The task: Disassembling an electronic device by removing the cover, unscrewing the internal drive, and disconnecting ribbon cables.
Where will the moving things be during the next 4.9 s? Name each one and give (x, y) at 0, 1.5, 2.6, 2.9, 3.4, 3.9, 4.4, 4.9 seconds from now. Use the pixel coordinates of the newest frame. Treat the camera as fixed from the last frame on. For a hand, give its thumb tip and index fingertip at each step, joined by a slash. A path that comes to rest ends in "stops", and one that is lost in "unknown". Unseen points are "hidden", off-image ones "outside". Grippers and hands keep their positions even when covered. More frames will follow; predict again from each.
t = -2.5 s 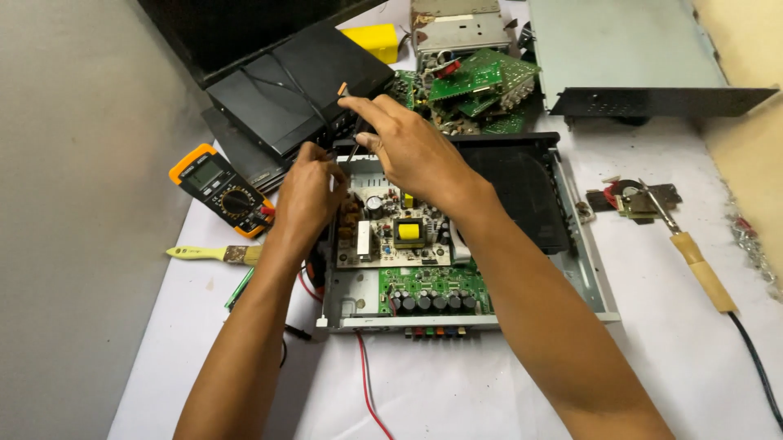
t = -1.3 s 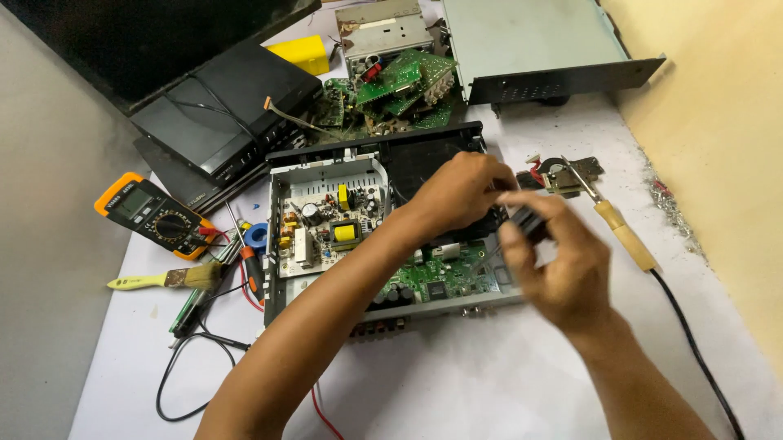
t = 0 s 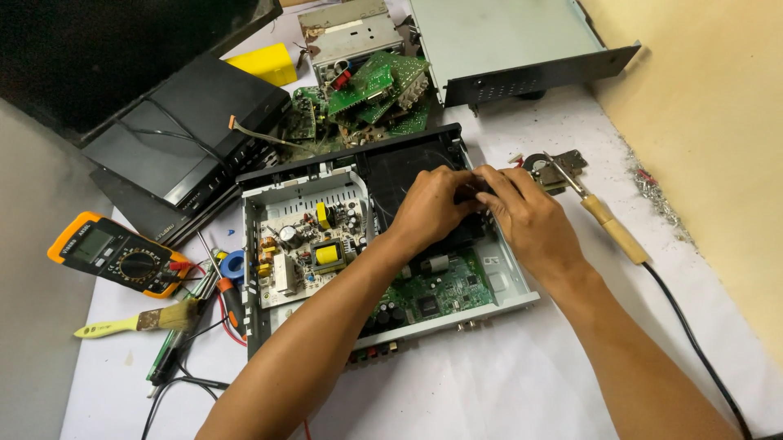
left hand: (480, 206)/(483, 191) (477, 206)/(483, 190) (487, 217)/(491, 157) (491, 214)/(488, 152) (490, 215)/(494, 165) (487, 212)/(489, 164) stops
right hand: (478, 196)/(478, 170) (477, 195)/(477, 169) (467, 196)/(469, 177) (481, 197)/(464, 180) (484, 190)/(468, 182) (488, 185)/(477, 177) (477, 189)/(478, 172) (488, 187)/(482, 173)

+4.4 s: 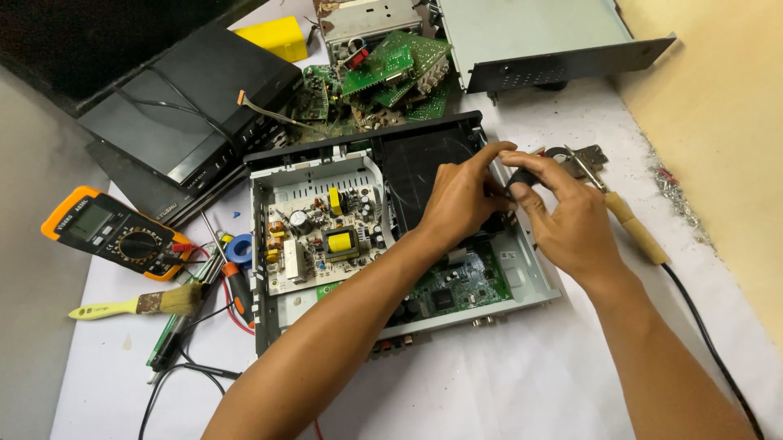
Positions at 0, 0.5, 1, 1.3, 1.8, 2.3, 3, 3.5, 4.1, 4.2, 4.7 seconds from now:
black-handled screwdriver: (519, 180) (518, 179) (516, 182) (520, 180) (519, 179) (511, 183) (538, 174) (439, 192) (382, 199) stops
left hand: (509, 204)/(516, 149) (509, 206)/(516, 149) (508, 204)/(520, 150) (508, 203)/(520, 143) (511, 204)/(520, 143) (508, 207)/(518, 149) (502, 193)/(521, 166) (390, 223)/(410, 218) (360, 250)/(380, 245) stops
right hand: (506, 180)/(509, 162) (519, 178)/(514, 163) (514, 186)/(505, 165) (513, 186)/(509, 153) (521, 182)/(508, 154) (519, 182)/(506, 165) (548, 170)/(541, 151) (438, 189)/(436, 163) (378, 202)/(372, 181) (377, 205)/(370, 184) (378, 210)/(371, 190)

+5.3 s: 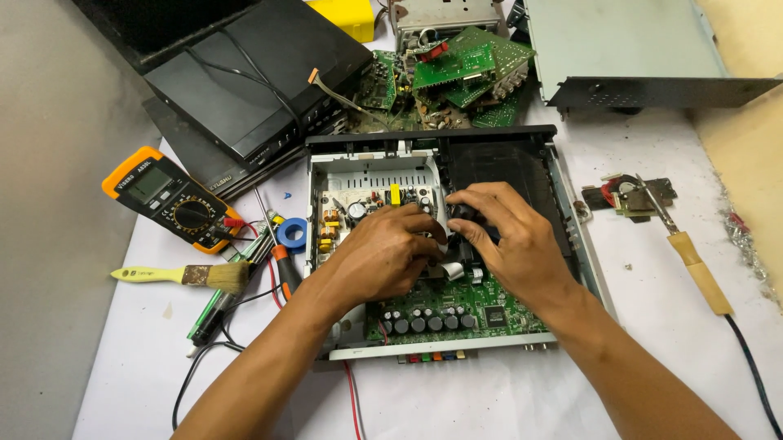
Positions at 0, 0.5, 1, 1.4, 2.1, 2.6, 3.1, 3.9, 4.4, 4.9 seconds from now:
black-handled screwdriver: (461, 213) (461, 214) (463, 212) (461, 211) (464, 214) (453, 229) (456, 220) (451, 229) (456, 218) (453, 230)
left hand: (425, 257)/(443, 256) (427, 257)/(442, 258) (427, 257)/(443, 257) (427, 257)/(442, 258) (427, 258)/(442, 257) (424, 256)/(442, 252) (424, 249)/(441, 242) (447, 239)/(451, 206) (459, 240)/(462, 210) (440, 237)/(464, 207)
right hand: (455, 219)/(451, 196) (454, 218)/(450, 196) (455, 218)/(454, 196) (456, 217)/(455, 194) (449, 222)/(455, 197) (452, 236)/(441, 212) (463, 226)/(444, 204) (457, 237)/(425, 198) (458, 226)/(450, 208) (473, 233)/(451, 224)

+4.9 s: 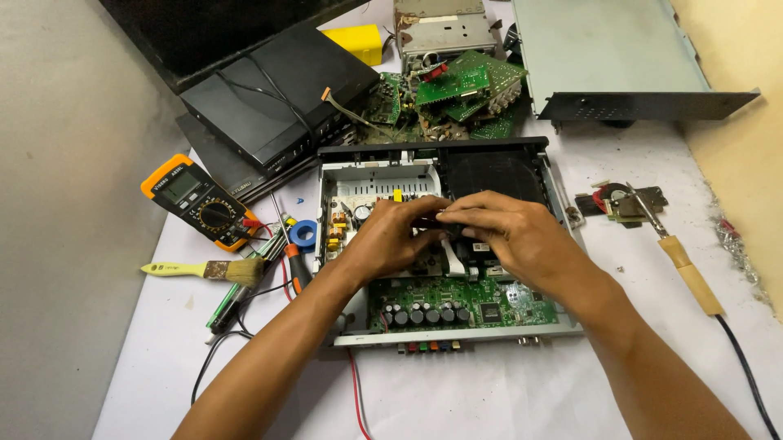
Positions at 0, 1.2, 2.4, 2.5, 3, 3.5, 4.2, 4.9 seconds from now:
black-handled screwdriver: (448, 226) (453, 221) (453, 222) (454, 222) (455, 223) (454, 226) (462, 217) (459, 225)
left hand: (438, 235)/(459, 207) (437, 236)/(449, 219) (456, 239)/(453, 223) (457, 240)/(451, 220) (458, 243)/(448, 226) (460, 246)/(451, 225) (458, 239)/(454, 218) (460, 237)/(457, 218)
right hand: (465, 229)/(446, 221) (464, 221)/(449, 214) (462, 226)/(451, 210) (459, 231)/(449, 211) (457, 239)/(443, 219) (458, 232)/(442, 217) (455, 230)/(456, 205) (463, 223)/(444, 213)

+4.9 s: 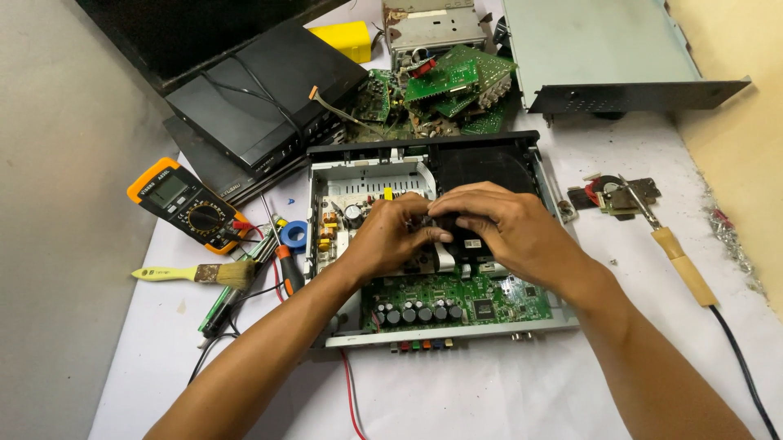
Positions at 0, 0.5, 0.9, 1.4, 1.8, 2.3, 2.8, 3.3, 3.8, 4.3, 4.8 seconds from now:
black-handled screwdriver: (448, 221) (447, 220) (450, 220) (506, 174) hidden hidden hidden hidden hidden hidden hidden
left hand: (450, 234)/(448, 214) (449, 233)/(444, 214) (446, 229)/(447, 210) (422, 237)/(443, 233) (416, 243)/(433, 239) (420, 249)/(435, 247) (438, 255)/(451, 254) (436, 250)/(447, 250) (436, 250)/(449, 245) (432, 248)/(445, 243) (432, 244)/(443, 239)
right hand: (452, 219)/(433, 209) (453, 218)/(433, 207) (458, 217)/(437, 206) (517, 172)/(504, 146) (522, 174)/(506, 187) (500, 239)/(490, 231) (477, 276)/(478, 274) (469, 274)/(473, 276) (472, 275)/(474, 272) (457, 280)/(466, 275) (446, 269)/(455, 273)

